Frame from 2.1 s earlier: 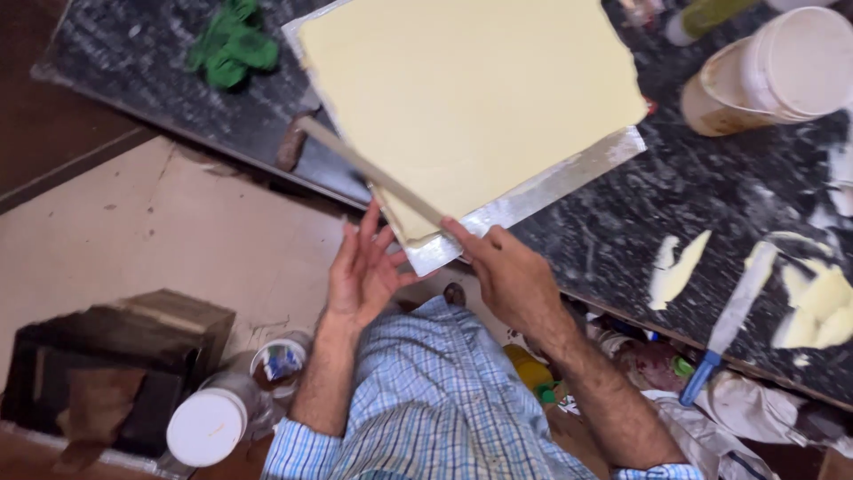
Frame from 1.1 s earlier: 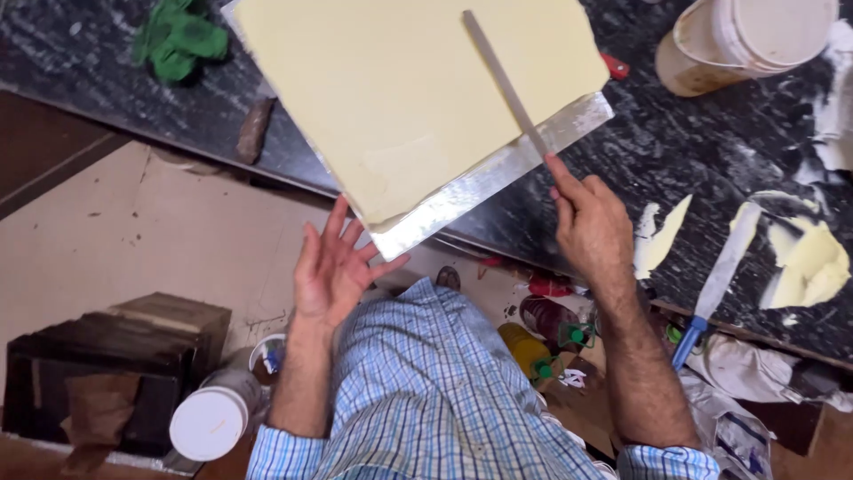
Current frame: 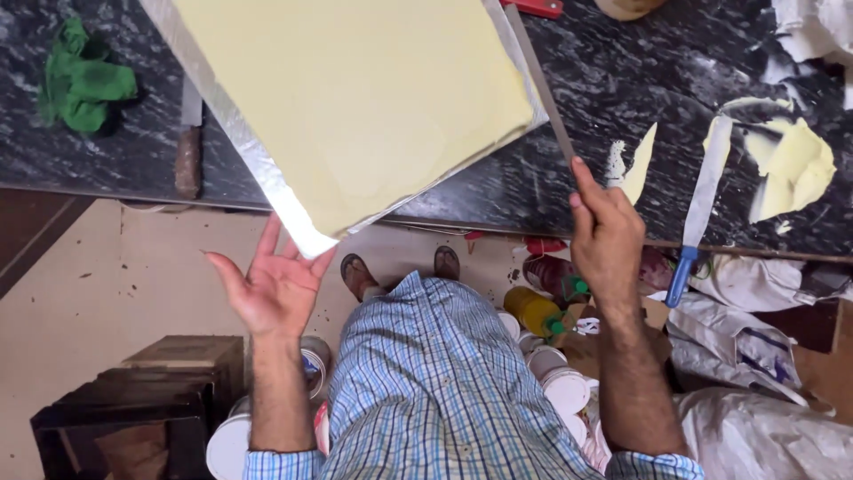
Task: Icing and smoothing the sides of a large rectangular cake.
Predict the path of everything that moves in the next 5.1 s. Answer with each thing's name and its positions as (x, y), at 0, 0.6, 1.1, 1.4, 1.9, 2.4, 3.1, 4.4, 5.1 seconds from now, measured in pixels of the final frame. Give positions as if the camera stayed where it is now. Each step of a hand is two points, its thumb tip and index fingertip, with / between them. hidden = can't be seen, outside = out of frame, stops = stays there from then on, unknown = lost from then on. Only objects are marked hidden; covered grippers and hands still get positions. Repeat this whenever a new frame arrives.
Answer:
yellow iced rectangular cake on foil board: (357, 73) (359, 78) (346, 57) (352, 36) (338, 38) (338, 49) (345, 53) (326, 56) (315, 59)
long black-handled icing knife: (549, 104) (472, 122) (466, 126) (592, 195) (562, 66) (497, 76) (345, 186) (391, 115) (535, 73)
left hand: (204, 258)/(284, 204) (261, 250)/(330, 207) (367, 246)/(372, 206) (279, 244)/(272, 193) (289, 260)/(299, 201) (312, 268)/(316, 202) (366, 272)/(359, 197) (210, 234)/(287, 192) (223, 237)/(296, 194)
right hand: (575, 195)/(581, 158) (527, 206)/(516, 168) (513, 248)/(499, 211) (581, 257)/(599, 232) (584, 161)/(591, 125) (540, 166)/(534, 128) (438, 248)/(419, 216) (461, 190)/(443, 151) (563, 164)/(561, 125)

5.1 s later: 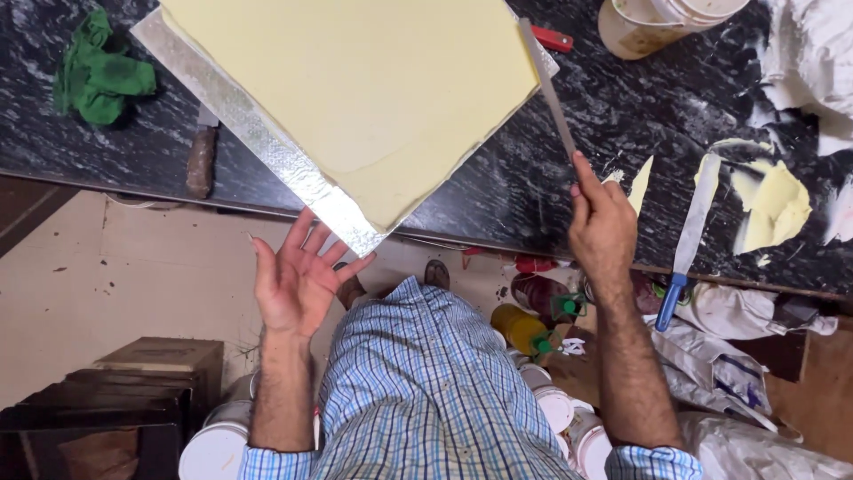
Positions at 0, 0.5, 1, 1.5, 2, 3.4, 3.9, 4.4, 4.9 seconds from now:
yellow iced rectangular cake on foil board: (353, 75) (362, 86) (357, 72) (351, 91) (361, 101) (331, 89) (370, 98) (366, 62) (346, 80)
long black-handled icing knife: (554, 104) (415, 181) (566, 98) (552, 91) (426, 145) (320, 153) (445, 244) (540, 198) (393, 96)
left hand: (252, 238)/(319, 200) (286, 241)/(332, 200) (275, 241)/(331, 211) (233, 252)/(313, 216) (304, 272)/(324, 215) (237, 205)/(210, 153) (232, 187)/(233, 200) (222, 209)/(250, 168) (287, 169)/(288, 152)
right hand: (575, 189)/(576, 154) (485, 252)/(471, 217) (576, 198)/(580, 160) (578, 179)/(578, 144) (486, 224)/(477, 186) (426, 176)/(383, 170) (535, 254)/(497, 244) (559, 270)/(557, 235) (497, 172)/(462, 141)

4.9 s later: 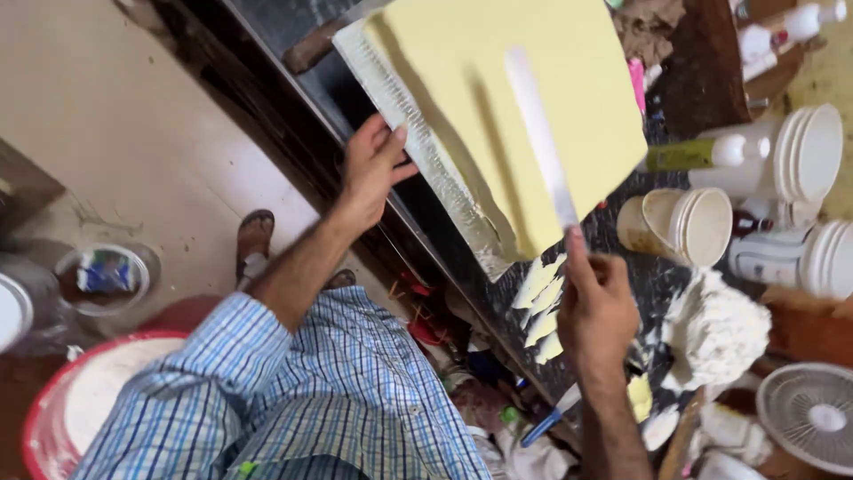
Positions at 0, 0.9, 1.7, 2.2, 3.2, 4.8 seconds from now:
yellow iced rectangular cake on foil board: (507, 113) (530, 137) (523, 114) (518, 96) (524, 152) hidden
long black-handled icing knife: (549, 160) (482, 247) (604, 282) (476, 142) (489, 284) (491, 274)
left hand: (399, 128)/(405, 116) (387, 102)/(388, 87) (322, 105)/(363, 105) (310, 46)/(360, 34) (414, 168)/(458, 197) unknown
right hand: (575, 269)/(577, 231) (533, 330)/(518, 296) (558, 344)/(575, 324) (543, 234)/(523, 203) (481, 346)/(484, 350) (528, 352)/(527, 322)

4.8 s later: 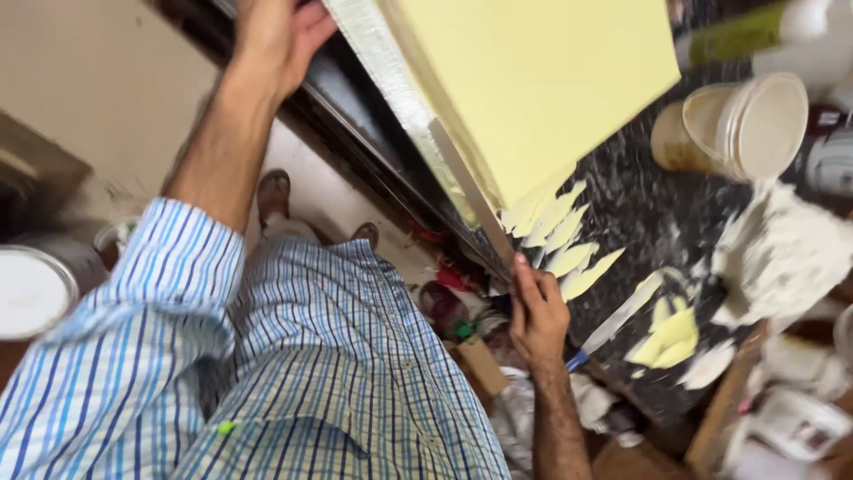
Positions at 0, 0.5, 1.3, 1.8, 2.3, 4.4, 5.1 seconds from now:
yellow iced rectangular cake on foil board: hidden (546, 69) (558, 84) (556, 58) (537, 28) outside outside
long black-handled icing knife: (482, 207) (587, 316) (690, 350) (628, 322) (486, 230) hidden hidden
right hand: (529, 289)/(522, 257) (548, 340)/(563, 337) (608, 387)/(629, 376) (596, 366)/(617, 355) (482, 288)/(497, 269) (722, 363)/(729, 355) (679, 12)/outside

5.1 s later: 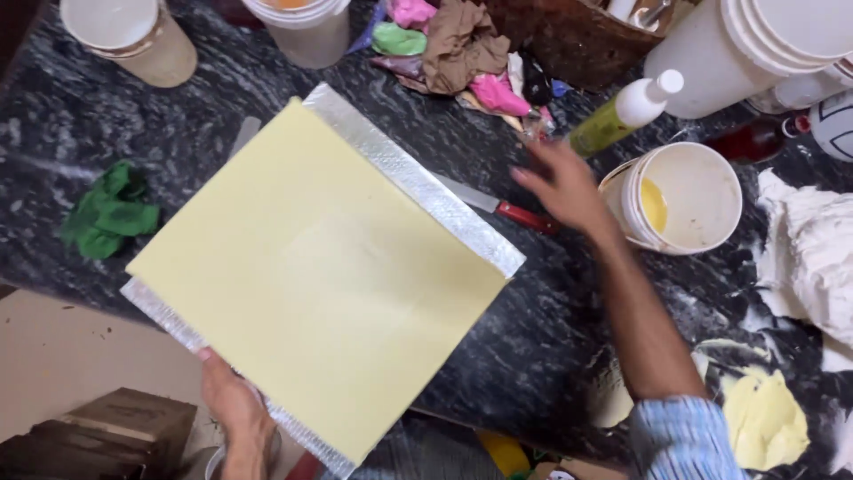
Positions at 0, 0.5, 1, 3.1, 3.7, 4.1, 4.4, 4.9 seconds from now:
yellow iced rectangular cake on foil board: (323, 277) (333, 270) (319, 286) (328, 328) stops
green cloth: (109, 213) (109, 213) (109, 213) (109, 213) outside outside outside hidden
brown rag: (461, 43) (470, 58) (552, 359) hidden hidden hidden hidden hidden
left hand: (205, 350)/(234, 329) (210, 370)/(240, 352) (219, 372)/(240, 347) outside outside/(103, 467) outside outside (84, 466)/(121, 458)
right hand: (519, 173)/(524, 143) (486, 70)/(490, 27) (580, 335)/(563, 334) outside outside outside outside (273, 470)/(258, 428)

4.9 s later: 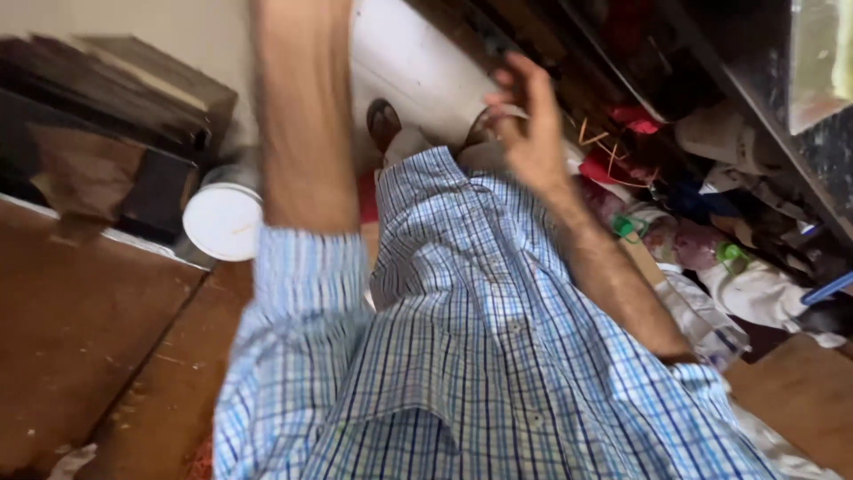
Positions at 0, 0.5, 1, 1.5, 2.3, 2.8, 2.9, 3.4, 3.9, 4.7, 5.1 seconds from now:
yellow iced rectangular cake on foil board: (824, 53) (824, 53) (824, 53) (824, 53) outside outside outside outside outside outside outside
white triangular serrated scraper: hidden hidden hidden (604, 148) outside outside outside outside outside outside outside
left hand: (299, 1)/(354, 11) (361, 63)/(381, 50) (428, 151)/(425, 141) (598, 171)/(596, 151) (565, 78)/outside (761, 79)/outside (770, 82)/outside (789, 90)/outside (799, 75)/outside (566, 1)/outside (704, 43)/outside
right hand: (501, 127)/(513, 57) (613, 68)/(610, 60) outside (743, 138)/(752, 128) outside outside outside outside outside outside outside

